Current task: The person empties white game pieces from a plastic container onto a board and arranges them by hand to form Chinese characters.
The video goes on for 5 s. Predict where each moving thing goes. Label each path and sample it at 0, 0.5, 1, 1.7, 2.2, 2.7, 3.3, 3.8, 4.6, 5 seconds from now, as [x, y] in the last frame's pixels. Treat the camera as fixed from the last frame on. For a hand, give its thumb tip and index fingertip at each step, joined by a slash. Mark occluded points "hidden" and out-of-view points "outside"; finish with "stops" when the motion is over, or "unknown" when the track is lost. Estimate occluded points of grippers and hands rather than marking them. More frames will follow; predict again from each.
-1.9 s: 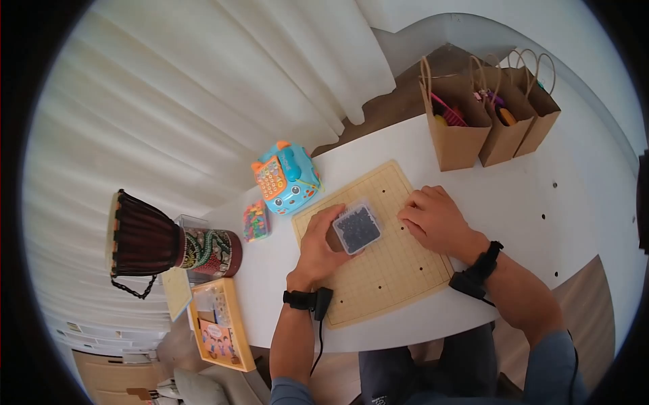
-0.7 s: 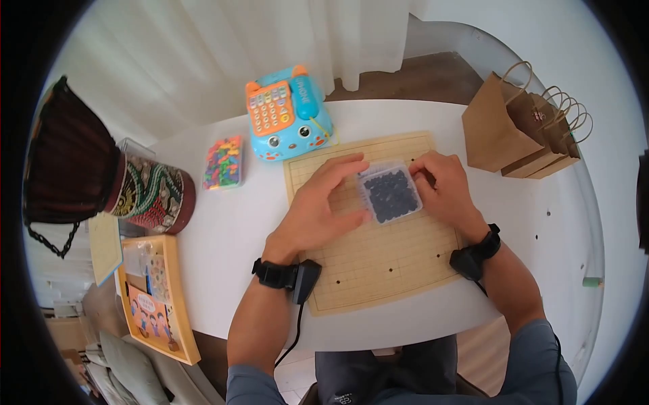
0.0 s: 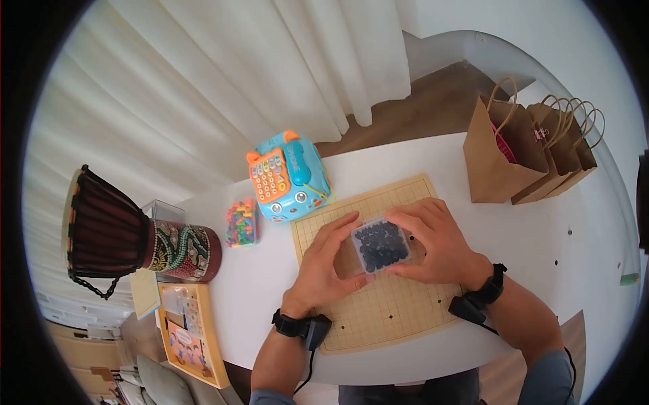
small clear box of black game pieces: [381, 245] [376, 252] [377, 253] [338, 234] [332, 239] [332, 244] [260, 267] [252, 279] stops
clear hinged box for white game pieces: hidden hidden hidden [385, 245] [388, 241] [387, 239] [397, 228] [391, 238] [374, 264] [380, 267]
bunch of white game pieces: hidden hidden hidden [383, 245] [387, 240] [386, 238] [388, 227] [382, 235] [374, 261] [383, 265]
left hand: [371, 280]/[361, 224] [370, 285]/[360, 228] [362, 282]/[361, 229] [350, 262]/[317, 209] [336, 254]/[304, 206] [351, 261]/[319, 220] [267, 263]/[244, 252] [271, 276]/[244, 262] [364, 291]/[347, 234] [370, 295]/[356, 236]
right hand: [390, 271]/[387, 219] [388, 277]/[387, 225] [386, 280]/[389, 228] [389, 270]/[387, 215] [388, 268]/[390, 213] [389, 266]/[391, 213] [390, 253]/[397, 204] [386, 262]/[391, 211] [384, 289]/[380, 243] [381, 302]/[377, 247]

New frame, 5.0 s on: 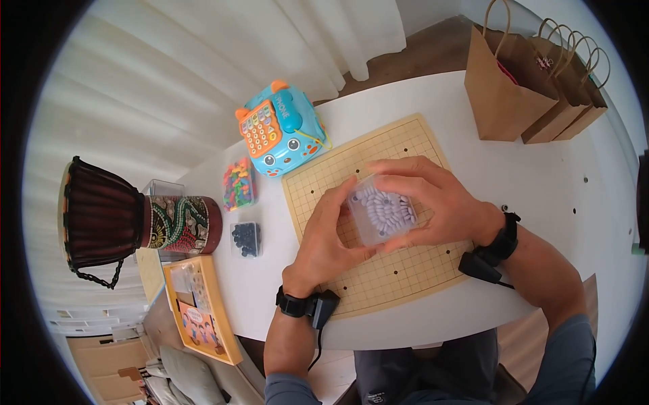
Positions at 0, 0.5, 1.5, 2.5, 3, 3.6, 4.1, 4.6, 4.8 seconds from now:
clear hinged box for white game pieces: [383, 211] [329, 218] [321, 211] [214, 203] [220, 210] [220, 202] stops
bunch of white game pieces: [388, 211] [339, 228] [368, 239] stops
left hand: [377, 247]/[355, 179] [358, 260]/[305, 175] [316, 232]/[297, 175] [227, 208]/[210, 202] [233, 203]/[201, 198] [350, 226]/[332, 189] [349, 231]/[346, 199] [365, 237]/[370, 209] [366, 239]/[372, 210]
right hand: [388, 251]/[376, 185] [387, 250]/[373, 178] [387, 253]/[374, 189] [409, 163]/[400, 156] [410, 167]/[401, 160] [417, 185]/[401, 177] [407, 171]/[402, 167] [398, 183]/[391, 179] [405, 170]/[398, 166]

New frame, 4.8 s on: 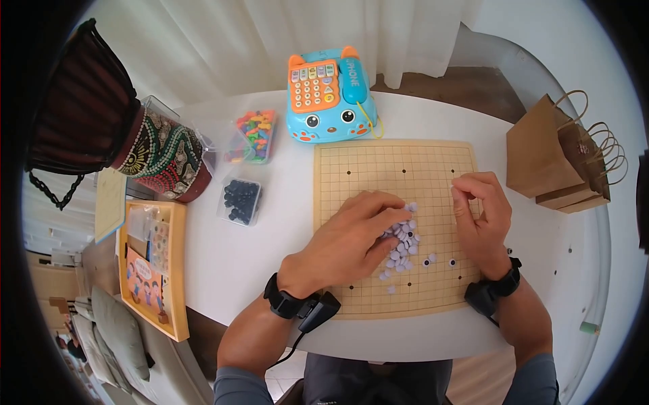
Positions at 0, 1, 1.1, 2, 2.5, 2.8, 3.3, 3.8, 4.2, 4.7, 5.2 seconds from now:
round white game piece: hidden hidden hidden hidden hidden hidden hidden [348, 180] [360, 181] [364, 173] [360, 168]
round white game piece: hidden hidden hidden hidden hidden hidden [355, 175] [360, 181] [362, 178] [366, 175] [369, 171]
round white game piece: hidden hidden hidden hidden [421, 207] [421, 204] [400, 190] [377, 176] [376, 177] [377, 175] [380, 171]
left hand: [389, 242]/[408, 215] [388, 226]/[394, 207] [389, 228]/[396, 211] [394, 229]/[394, 221] [356, 195]/[353, 188] [356, 190]/[354, 176] [354, 184]/[349, 167] [341, 175]/[343, 161] [347, 188]/[353, 176] [357, 202]/[363, 178] [358, 200]/[362, 172]
right hand: [453, 188]/[454, 183] [423, 218]/[417, 208] [422, 223]/[414, 212] [418, 225]/[416, 219] [428, 214]/[428, 209] [427, 212]/[427, 207] [367, 180]/[364, 175] [383, 176]/[385, 175] [383, 177]/[386, 177] [380, 180]/[379, 175] [390, 171]/[386, 167]

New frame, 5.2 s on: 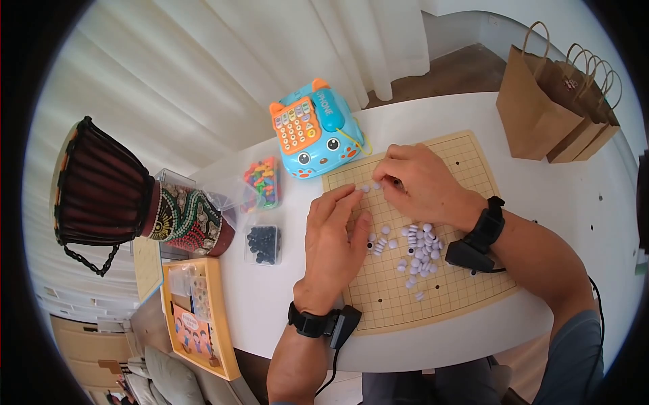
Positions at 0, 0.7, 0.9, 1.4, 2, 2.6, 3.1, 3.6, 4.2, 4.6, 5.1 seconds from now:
round white game piece: hidden hidden hidden hidden hidden hidden [402, 177] [389, 175] [392, 180] stops
right hand: [386, 182]/[381, 180] [380, 188]/[378, 185] [381, 182]/[377, 178] [401, 190]/[388, 183] [392, 184]/[391, 178] [382, 189]/[384, 180] [401, 183]/[392, 175] [393, 178]/[389, 171] [399, 181]/[395, 177] stops

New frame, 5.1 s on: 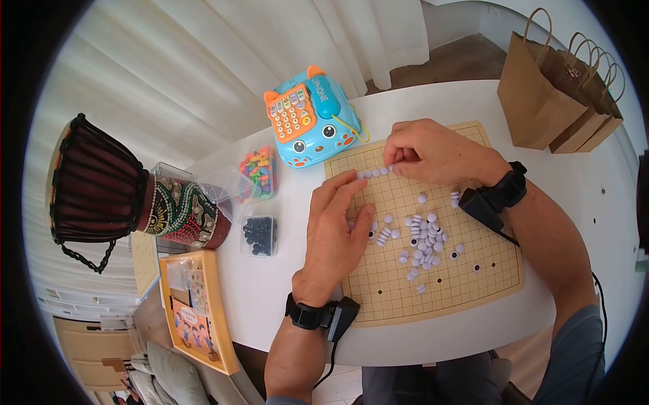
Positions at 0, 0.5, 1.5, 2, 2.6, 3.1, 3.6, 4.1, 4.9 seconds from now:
round white game piece: [422, 198] [422, 198] [422, 198] [422, 198] [422, 198] [424, 200] [393, 195] [388, 188] [381, 182]
left hand: [367, 210]/[363, 182] [366, 208]/[361, 180] [379, 215]/[367, 168] [378, 214]/[365, 170] [376, 212]/[367, 173] [369, 209]/[363, 177] [370, 210]/[366, 182] [369, 208]/[365, 183] unknown
right hand: [396, 170]/[395, 166] [396, 172]/[396, 165] [393, 175]/[395, 167] [394, 175]/[396, 166] [395, 173]/[396, 165] [422, 195]/[418, 184] [396, 193]/[414, 181] [393, 190]/[414, 178] [389, 217]/[418, 187]

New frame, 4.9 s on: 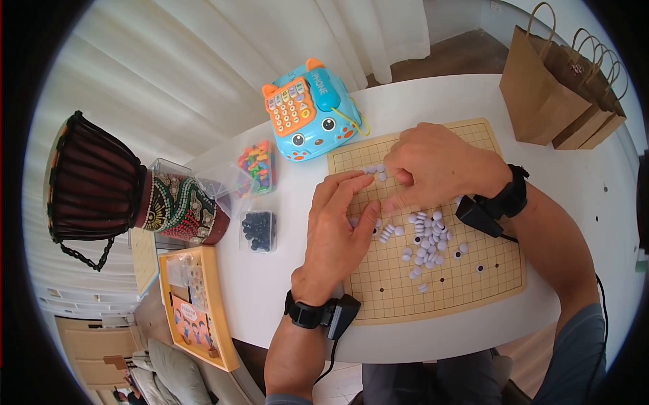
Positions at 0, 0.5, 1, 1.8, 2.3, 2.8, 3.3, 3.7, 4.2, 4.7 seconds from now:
round white game piece: [387, 213] [383, 187] stops
round white game piece: hidden hidden hidden [382, 220] [381, 199] [383, 195] stops
right hand: [390, 212]/[420, 181] [385, 184]/[414, 172] [396, 199]/[427, 177] [395, 195]/[426, 175] [406, 183]/[428, 171] [405, 183]/[428, 171] [406, 180]/[430, 172] [403, 177]/[428, 172] [408, 180]/[429, 172] [410, 179]/[429, 172]

